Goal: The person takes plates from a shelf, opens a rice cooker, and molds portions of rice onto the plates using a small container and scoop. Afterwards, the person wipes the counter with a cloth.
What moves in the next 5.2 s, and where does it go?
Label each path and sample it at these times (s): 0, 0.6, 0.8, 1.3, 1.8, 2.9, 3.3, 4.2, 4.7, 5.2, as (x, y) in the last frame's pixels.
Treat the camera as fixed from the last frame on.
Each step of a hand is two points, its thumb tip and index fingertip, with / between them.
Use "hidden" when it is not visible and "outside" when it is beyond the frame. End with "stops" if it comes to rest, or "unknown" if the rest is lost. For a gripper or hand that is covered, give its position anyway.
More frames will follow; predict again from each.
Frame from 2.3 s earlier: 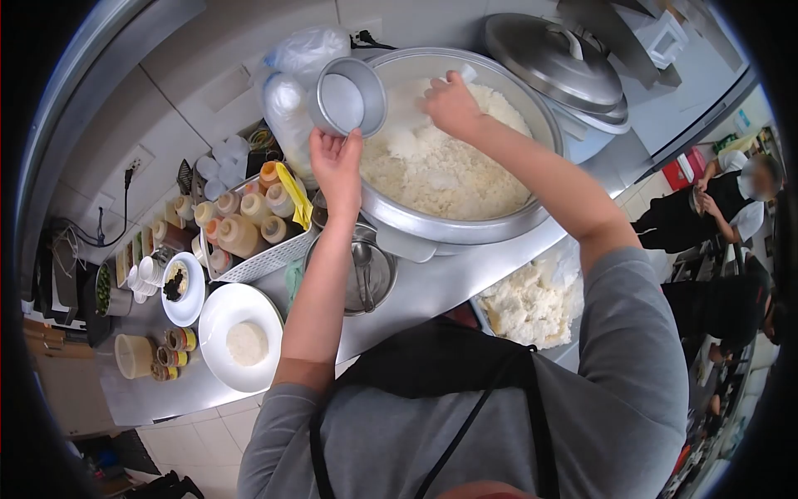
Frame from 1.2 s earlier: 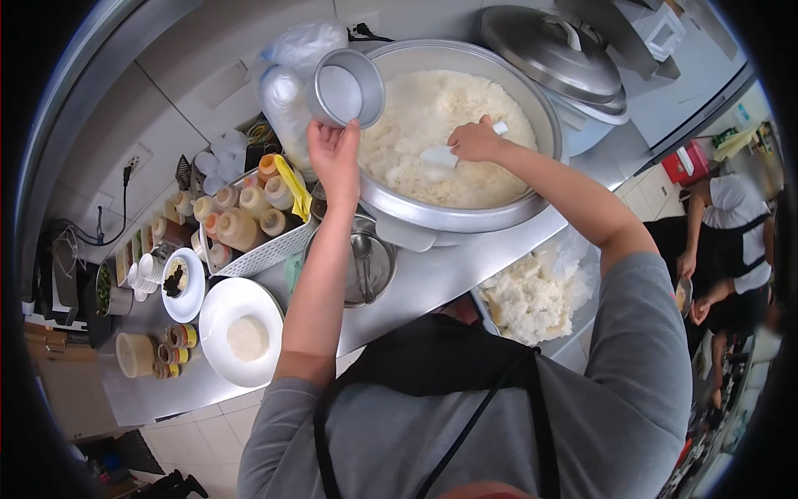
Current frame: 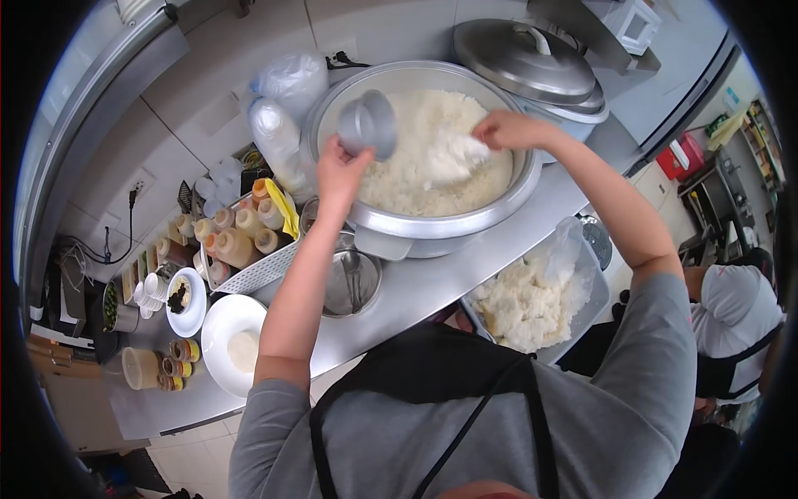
small round metal rice mold: (367, 126) (398, 118) (341, 109) (329, 110) (328, 110) (329, 113) (367, 119) (359, 115) (336, 111) (347, 113)
white plastic rice paddle: (471, 146) (450, 66) (481, 109) (438, 169) (442, 183) (462, 187) (460, 106) (458, 87) (432, 195) (454, 174)
left hand: (369, 146)/(355, 135) (373, 128)/(383, 129) (345, 132)/(341, 129) (331, 135)/(320, 128) (331, 135)/(323, 129) (331, 135)/(322, 131) (363, 139)/(359, 140) (346, 133)/(351, 129) (333, 134)/(327, 128) (342, 135)/(338, 130)
right hand: (485, 158)/(478, 159) (468, 79)/(454, 73) (480, 107)/(479, 108) (444, 175)/(431, 174) (447, 190)/(440, 185) (471, 190)/(460, 181) (471, 122)/(462, 114) (473, 96)/(460, 84) (434, 198)/(432, 194) (459, 172)/(457, 167)

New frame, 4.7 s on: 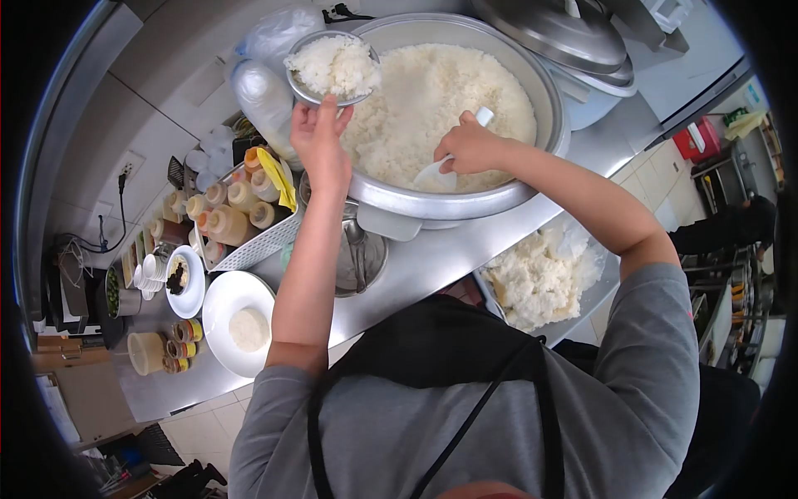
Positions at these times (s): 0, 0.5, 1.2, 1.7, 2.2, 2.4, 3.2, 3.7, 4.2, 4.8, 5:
small round metal rice mold: (333, 70) (347, 72) (403, 83) (347, 77) (352, 79) (390, 83) (421, 95) (416, 101) (399, 99) (354, 90) (246, 157)
white plastic rice paddle: (446, 165) (475, 144) (436, 70) (448, 157) (483, 153) (484, 34) (462, 20) (437, 81) (426, 75) (394, 69) (425, 16)
left hand: (330, 98)/(323, 90) (341, 98)/(336, 92) (382, 92)/(394, 92) (341, 103)/(337, 98) (344, 103)/(342, 98) (373, 103)/(374, 103) (390, 109)/(400, 107) (380, 109)/(393, 110) (355, 105)/(376, 106) (330, 120)/(336, 114) (231, 205)/(243, 191)
right hand: (449, 168)/(447, 163) (481, 142)/(477, 135) (478, 69)/(437, 51) (461, 156)/(458, 149) (498, 140)/(493, 134) (508, 66)/(501, 50) (523, 59)/(482, 29) (516, 92)/(441, 83) (514, 81)/(437, 77) (443, 95)/(413, 65) (466, 55)/(451, 28)

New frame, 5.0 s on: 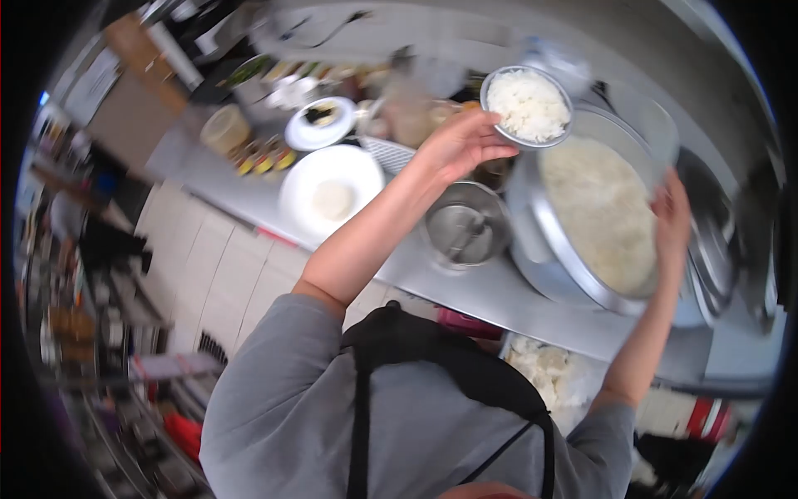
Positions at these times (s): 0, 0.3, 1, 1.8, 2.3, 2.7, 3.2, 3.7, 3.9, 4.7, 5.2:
small round metal rice mold: (526, 107) (270, 125) (254, 200) (261, 199) (258, 199) (258, 199) (251, 197) (251, 197) (252, 199) stops
white plastic rice paddle: (661, 150) (672, 182) (263, 193) (262, 208) (272, 187) (272, 190) (278, 191) (268, 198) (264, 185) (455, 221) (454, 232)
left hand: (490, 117)/(496, 119) (254, 150)/(270, 142) (236, 195)/(242, 200) (258, 199)/(250, 197) (243, 203)/(246, 207) (246, 204)/(247, 206) (247, 211)/(248, 215) (249, 212)/(249, 216) (251, 211)/(250, 215) (239, 199)/(248, 202) (240, 200)/(250, 202)
right hand: (661, 191)/(666, 170) (666, 212)/(676, 187) (259, 203)/(261, 194) (254, 211)/(259, 197) (257, 194)/(268, 187) (256, 202)/(265, 197) (264, 199)/(276, 189) (253, 205)/(261, 195) (250, 198)/(258, 188) (425, 204)/(438, 202) (363, 212)/(383, 211)

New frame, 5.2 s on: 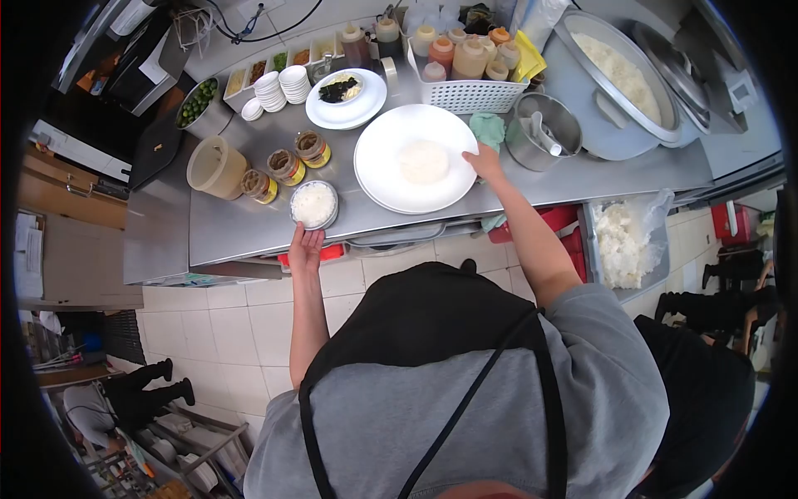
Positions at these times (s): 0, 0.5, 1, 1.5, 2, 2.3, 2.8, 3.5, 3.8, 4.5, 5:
small round metal rice mold: (314, 206) (314, 204) (304, 201) (348, 175) (411, 156) (417, 157) (373, 131) (385, 179) (384, 182) (409, 145) (540, 110)
white plate: (418, 157) (449, 164) (660, 215) (666, 181) (660, 170) stops
green cloth: (487, 132) (487, 132) (487, 132) (487, 132) (487, 132) (487, 132) (487, 132) (487, 132) (487, 132) (489, 148) (577, 182)
flat metal mold base disc: hidden hidden hidden hidden hidden hidden (418, 160) (418, 159) (413, 143) (410, 150) (537, 112)
left hand: (298, 222)/(306, 222) (304, 221)/(309, 219) (296, 224)/(298, 221) (345, 192)/(343, 193) (422, 150)/(407, 154) (446, 175)/(431, 152) (395, 148)/(371, 134) (379, 180)/(382, 186) (380, 183)/(381, 188) (394, 153)/(402, 153) (539, 100)/(537, 105)
right hand: (461, 155)/(471, 148) (502, 159)/(506, 152) (679, 252)/(676, 247) (670, 208)/(671, 208) (676, 206)/(680, 213) (716, 165)/(723, 166) (439, 169)/(439, 161) (424, 173)/(425, 169) (425, 155)/(427, 150) (470, 168)/(477, 140) (581, 204)/(574, 184)

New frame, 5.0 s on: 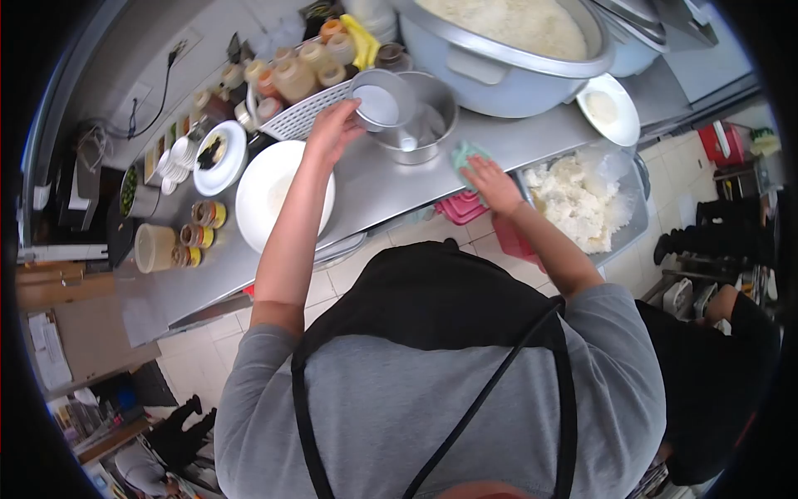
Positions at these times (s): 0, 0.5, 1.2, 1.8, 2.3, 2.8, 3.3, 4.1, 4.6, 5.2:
small round metal rice mold: (380, 101) (405, 110) stops
green cloth: (471, 162) (583, 135) (449, 198) (371, 174) (367, 174) (357, 218) (310, 359) (221, 267) (193, 325) (151, 290)
steel rice cooker lid: (633, 15) (633, 15) (633, 15) outside outside outside outside stops
flat metal mold base disc: (375, 106) (400, 113) (400, 113) (400, 113) (400, 113) hidden hidden hidden hidden hidden
left hand: (355, 101)/(361, 104) (391, 91)/(372, 89) (412, 201)/(420, 185) (380, 183)/(373, 164) (378, 171)/(367, 161) (368, 220)/(363, 199) (285, 352)/(297, 351) (243, 406)/(250, 392) (263, 384)/(273, 385) (255, 415)/(262, 418)
right hand: (484, 186)/(466, 167) (572, 138)/(587, 127) (470, 191)/(464, 163) outside outside outside (361, 86)/(353, 68) (221, 280)/(213, 256) (196, 324)/(184, 326) (151, 295)/(144, 276)

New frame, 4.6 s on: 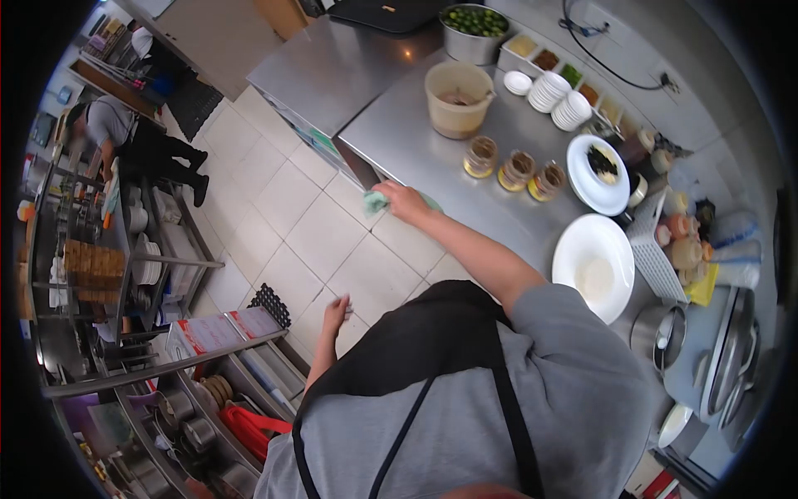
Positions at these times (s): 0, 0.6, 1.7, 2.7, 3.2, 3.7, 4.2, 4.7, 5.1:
white plate: (594, 269) (594, 269) (594, 269) (567, 453) (596, 497) (641, 496) (681, 456) (704, 437) (716, 446)
green cloth: (397, 201) (386, 101) (540, 352) (503, 463) (548, 496) (608, 496) (662, 457) (688, 438) (698, 439)
left hand: (346, 299)/(347, 306) (273, 281)/(271, 287) (466, 248)/(473, 246) (639, 371)/(655, 355) (724, 374)/(742, 358) (728, 364)/(742, 345) (729, 357)/(737, 333) (729, 357)/(736, 327) (725, 350)/(735, 331)
right hand: (394, 200)/(379, 182) (367, 97)/(386, 77) (559, 342)/(564, 340) (524, 470)/(527, 465) outside outside (668, 463)/(667, 461) (692, 441)/(693, 439) (703, 441)/(705, 437)

